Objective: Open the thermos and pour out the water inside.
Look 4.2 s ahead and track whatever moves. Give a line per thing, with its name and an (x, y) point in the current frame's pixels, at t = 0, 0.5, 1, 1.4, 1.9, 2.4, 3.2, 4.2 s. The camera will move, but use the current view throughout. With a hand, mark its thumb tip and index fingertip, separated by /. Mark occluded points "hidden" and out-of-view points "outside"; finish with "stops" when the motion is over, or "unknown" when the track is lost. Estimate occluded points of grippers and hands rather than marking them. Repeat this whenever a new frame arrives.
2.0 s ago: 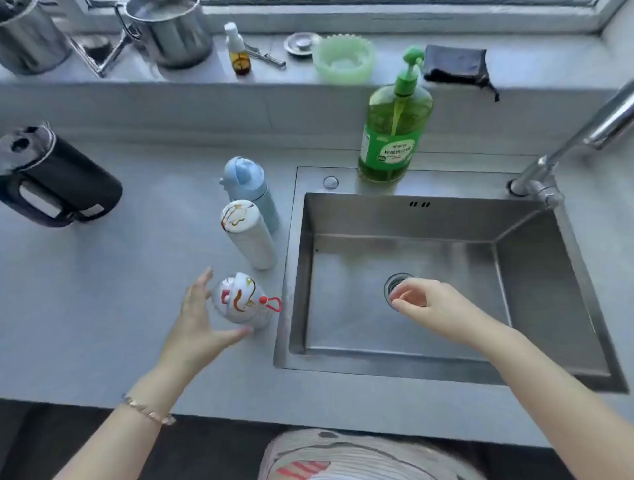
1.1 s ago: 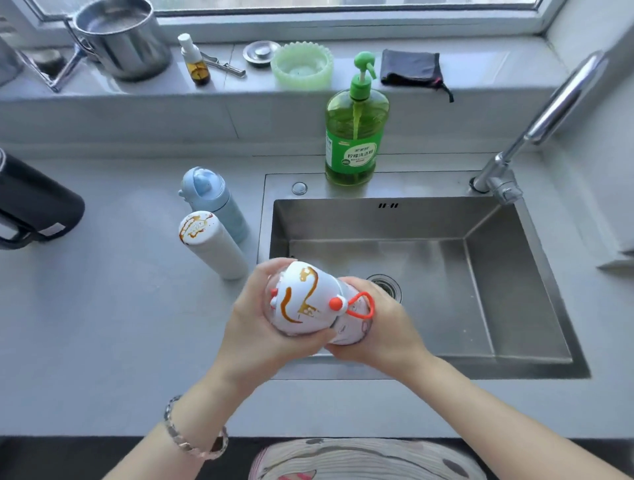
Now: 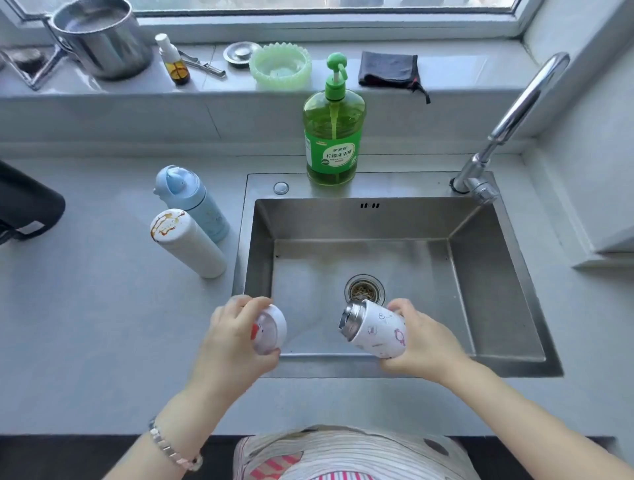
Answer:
short white thermos with cartoon print: (376, 330) (372, 319) (251, 312) (192, 315) stops
white domed lid with red loop: (267, 329) (209, 356) (125, 350) (137, 323) (170, 309) stops
tall plain white thermos: (196, 250) (196, 250) (196, 250) (196, 250) (196, 250) (214, 247) (348, 335) (396, 320)
flat white lid with brown streaks: (170, 226) (170, 226) (170, 226) (170, 226) (170, 226) (199, 230) (309, 332) (225, 326)
left hand: (275, 347)/(271, 301) (222, 369)/(203, 328) (139, 360)/(117, 327) (146, 332)/(133, 298) (175, 316)/(171, 274) (136, 275)/(129, 228) (323, 370)/(328, 299) (246, 341)/(216, 299)
right hand: (380, 356)/(383, 309) (368, 333)/(385, 316) (246, 328)/(261, 316) (193, 343)/(197, 306) (211, 277)/(229, 238) (192, 259)/(198, 221) (334, 365)/(327, 305) (361, 320)/(377, 310)

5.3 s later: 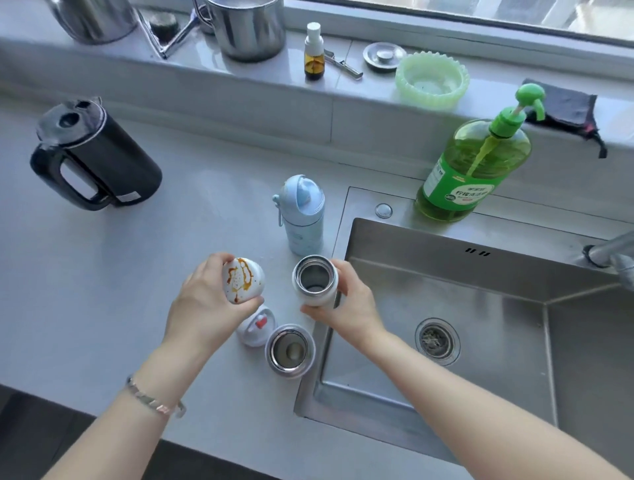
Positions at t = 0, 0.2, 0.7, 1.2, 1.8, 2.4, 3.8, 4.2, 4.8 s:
flat white lid with brown streaks: (243, 279) (266, 273) (277, 286) stops
light blue thermos: (304, 235) (304, 235) (304, 235) (330, 227) (507, 386) (496, 412) (445, 294) (328, 225) (337, 241)
light blue domed lid: (301, 198) (301, 198) (301, 198) (325, 202) (499, 368) (437, 405) (254, 314) (225, 268) (287, 246)
left hand: (260, 298)/(234, 259) (271, 289)/(266, 255) (278, 267)/(273, 247) (256, 241)/(253, 222) (554, 400)/(524, 330) (429, 444)/(446, 358) (280, 347)/(253, 286) (239, 291)/(219, 241) (285, 261)/(278, 231)
right hand: (301, 310)/(316, 267) (303, 312)/(317, 271) (332, 253)/(343, 223) (311, 236)/(326, 196) (477, 409)/(485, 336) (489, 461)/(485, 380) (424, 295)/(460, 254) (314, 243)/(335, 200) (375, 296)/(372, 280)

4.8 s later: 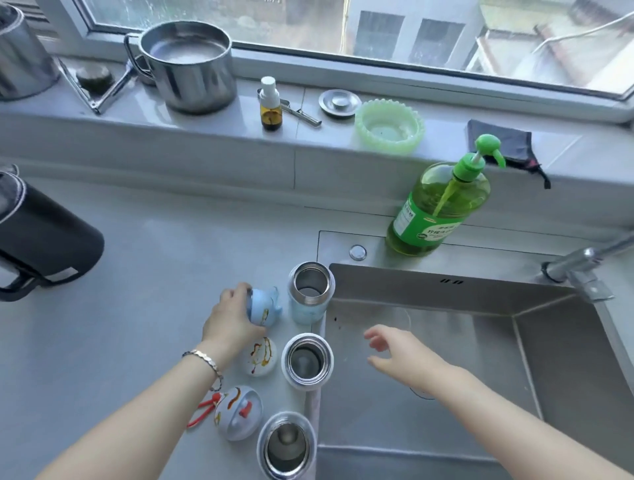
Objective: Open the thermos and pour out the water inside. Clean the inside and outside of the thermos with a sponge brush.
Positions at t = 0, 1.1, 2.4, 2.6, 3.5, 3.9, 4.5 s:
light blue domed lid: (263, 306) hidden (277, 317) stops
yellow sponge brush with blue handle: hidden hidden outside outside (536, 235) (529, 199) (539, 201)
left hand: (264, 327)/(251, 292) outside outside outside (488, 164)/(494, 149) (497, 133)/(479, 153) (493, 139)/(477, 152)
right hand: (368, 355)/(361, 333) outside outside outside (559, 250)/(564, 272) (546, 206)/(551, 233) (550, 212)/(580, 238)

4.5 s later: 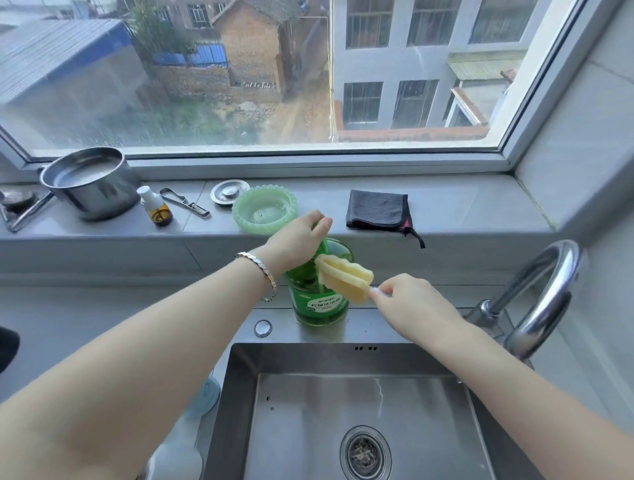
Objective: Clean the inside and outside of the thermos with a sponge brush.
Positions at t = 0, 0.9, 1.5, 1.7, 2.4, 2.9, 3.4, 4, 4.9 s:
yellow sponge brush with blue handle: (348, 279) (350, 295) outside outside outside outside outside outside outside
left hand: (328, 217)/(328, 227) (327, 217)/(323, 213) outside outside outside outside outside outside outside
right hand: (373, 286)/(390, 313) (377, 299)/(392, 329) outside outside outside outside outside outside outside

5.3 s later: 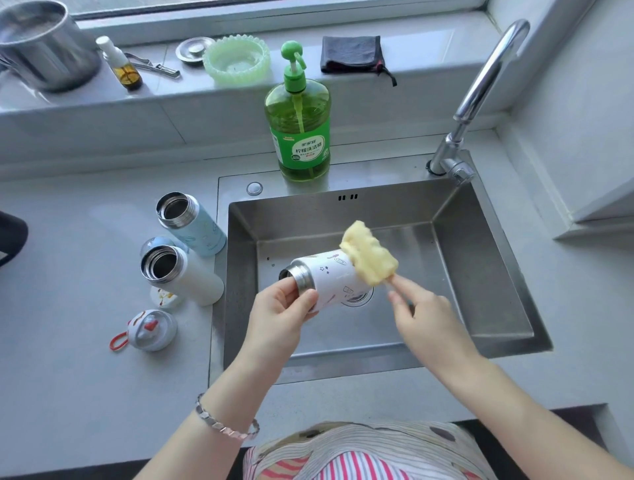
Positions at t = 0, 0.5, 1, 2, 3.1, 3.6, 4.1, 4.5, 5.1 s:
short white thermos with cartoon print: (325, 278) (318, 264) (310, 261) (343, 284) (305, 266) (320, 272) (332, 286) (319, 272) (322, 279)
yellow sponge brush with blue handle: (369, 255) (370, 249) (358, 262) (393, 245) (357, 253) (379, 251) (376, 251) (380, 261) (404, 245)
left hand: (312, 292)/(326, 278) (297, 262)/(312, 261) (285, 257)/(302, 263) (313, 288)/(324, 286) (272, 250)/(299, 261) (288, 255)/(307, 272) (296, 265)/(312, 284) (286, 255)/(304, 274) (302, 252)/(308, 274)
right hand: (390, 291)/(371, 270) (391, 288)/(375, 264) (382, 303)/(366, 281) (400, 266)/(384, 268) (379, 291)/(361, 277) (392, 283)/(372, 272) (393, 286)/(371, 276) (393, 299)/(376, 289) (400, 279)/(399, 264)

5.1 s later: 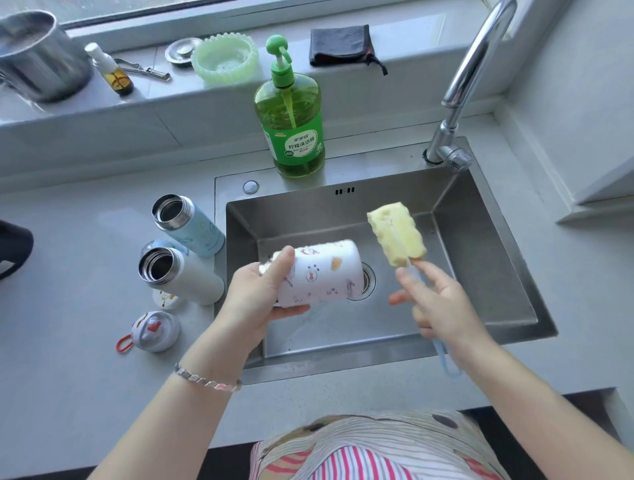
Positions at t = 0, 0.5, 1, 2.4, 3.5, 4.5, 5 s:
short white thermos with cartoon print: (315, 273) (343, 275) (301, 302) (329, 309) (300, 300) (291, 312) (305, 317)
yellow sponge brush with blue handle: (397, 236) (388, 243) (386, 243) (363, 272) (362, 265) (357, 263) (347, 293)
left hand: (294, 247)/(302, 269) (313, 251)/(280, 240) (324, 286)/(312, 276) (341, 342)/(330, 282) (330, 309)/(309, 267) (319, 333)/(297, 282) (325, 357)/(315, 293)
right hand: (394, 270)/(393, 255) (368, 278)/(365, 263) (413, 275)/(399, 280) (402, 272)/(389, 274) (390, 276)/(376, 286) (390, 281)/(375, 290) (356, 285)/(361, 295)

